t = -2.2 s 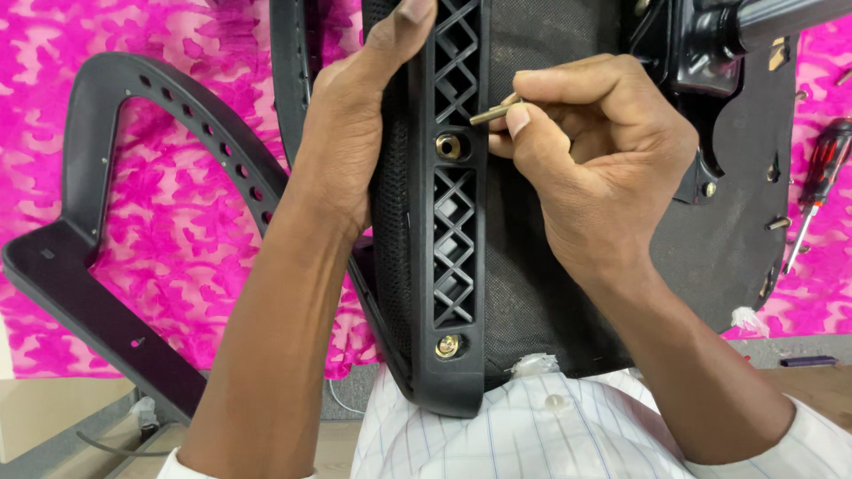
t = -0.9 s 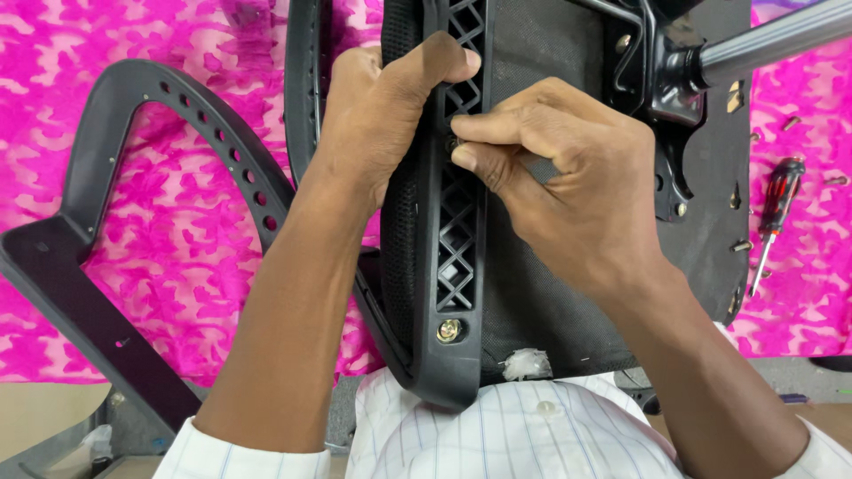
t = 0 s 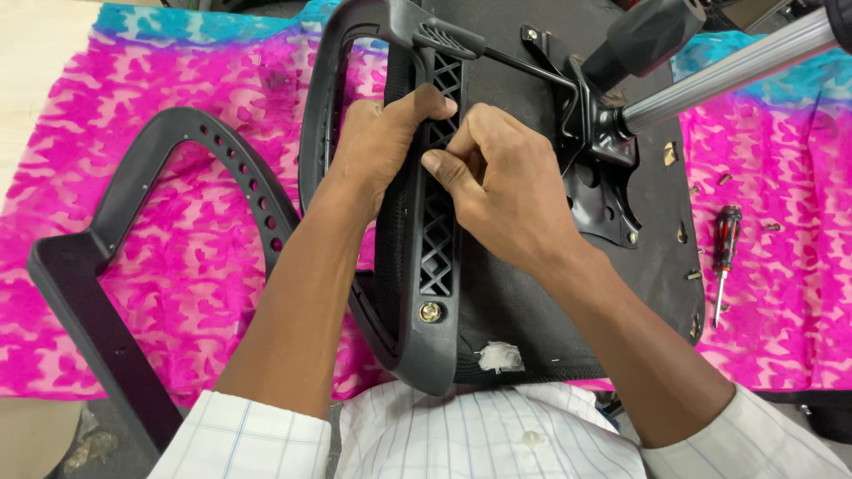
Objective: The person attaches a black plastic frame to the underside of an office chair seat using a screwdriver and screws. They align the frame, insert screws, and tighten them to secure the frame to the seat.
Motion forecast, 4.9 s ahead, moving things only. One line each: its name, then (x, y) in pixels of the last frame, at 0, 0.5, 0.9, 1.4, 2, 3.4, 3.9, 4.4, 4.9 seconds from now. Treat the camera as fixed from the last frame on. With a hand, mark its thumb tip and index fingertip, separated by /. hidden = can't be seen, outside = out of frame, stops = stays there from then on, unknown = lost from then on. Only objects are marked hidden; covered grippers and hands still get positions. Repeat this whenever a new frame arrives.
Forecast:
red and black screwdriver: (724, 257) (724, 257) (724, 257) (724, 257) (724, 257) (724, 257) (731, 256) (737, 256) (671, 246)
right hand: (430, 159)/(465, 165) (431, 159)/(458, 165) (434, 162)/(451, 165) (431, 160)/(452, 160) (437, 161)/(456, 165) (434, 142)/(471, 168) (727, 172)/(713, 203) (721, 237)/(741, 260) (694, 216)/(663, 184)

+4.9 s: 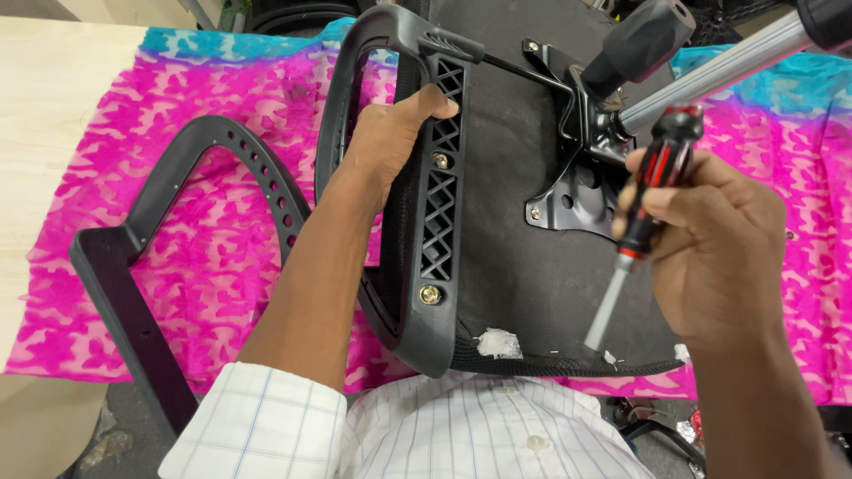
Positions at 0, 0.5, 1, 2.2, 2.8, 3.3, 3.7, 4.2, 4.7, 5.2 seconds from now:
red and black screwdriver: (643, 220) (560, 85) (567, 44) outside outside outside outside outside outside outside
left hand: (447, 108)/(423, 138) (442, 109)/(436, 131) (445, 103)/(434, 134) (454, 102)/(447, 132) (454, 102)/(451, 129) (455, 102)/(449, 130) (454, 100)/(450, 130) (454, 103)/(448, 134) (454, 103)/(446, 135) (449, 101)/(450, 130)
right hand: (668, 196)/(641, 170) (593, 117)/(690, 25) (545, 68)/outside outside outside (570, 3)/outside outside (569, 5)/outside outside outside

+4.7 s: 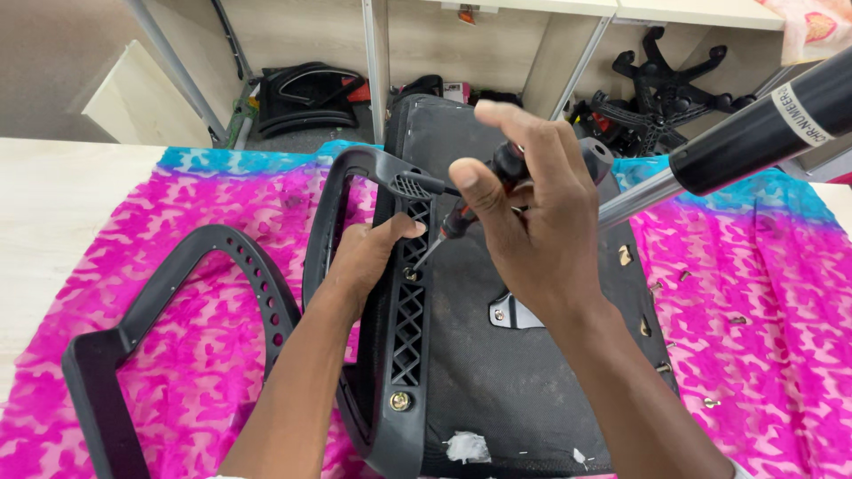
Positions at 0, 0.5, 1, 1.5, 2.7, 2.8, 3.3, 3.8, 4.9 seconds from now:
brass screw: (411, 274) (405, 274) (407, 272) (407, 273) (407, 269) (408, 269) (408, 274) (409, 286) (408, 300)
red and black screwdriver: (473, 206) (462, 203) (465, 220) (462, 210) (457, 208) (461, 215) (459, 219) (464, 222) (458, 240)
right hand: (458, 176)/(490, 113) (447, 171)/(474, 110) (439, 190)/(475, 136) (435, 202)/(473, 113) (447, 203)/(467, 122) (448, 207)/(471, 130) (452, 209)/(475, 131) (485, 213)/(507, 122) (460, 233)/(491, 159)

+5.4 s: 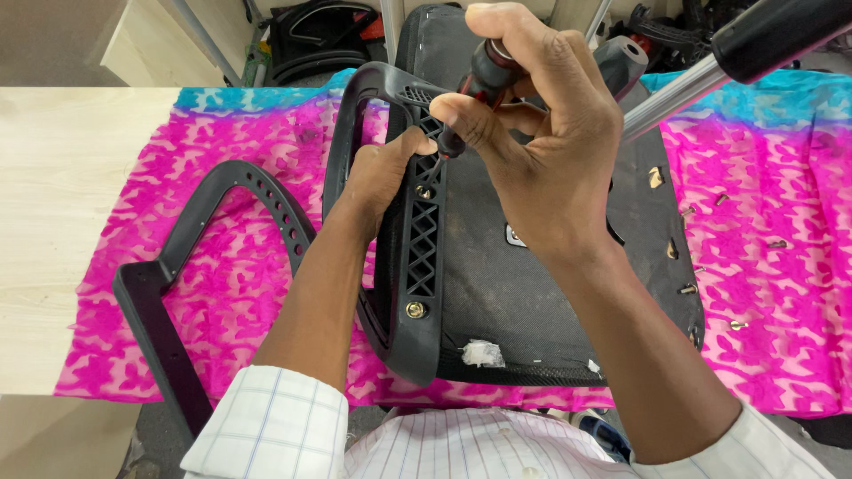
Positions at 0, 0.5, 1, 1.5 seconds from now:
red and black screwdriver: (467, 114) (476, 108) (489, 102) (477, 98)
right hand: (436, 109)/(476, 19) (453, 96)/(495, 3) (485, 82)/(519, 6) (475, 75)/(492, 16)

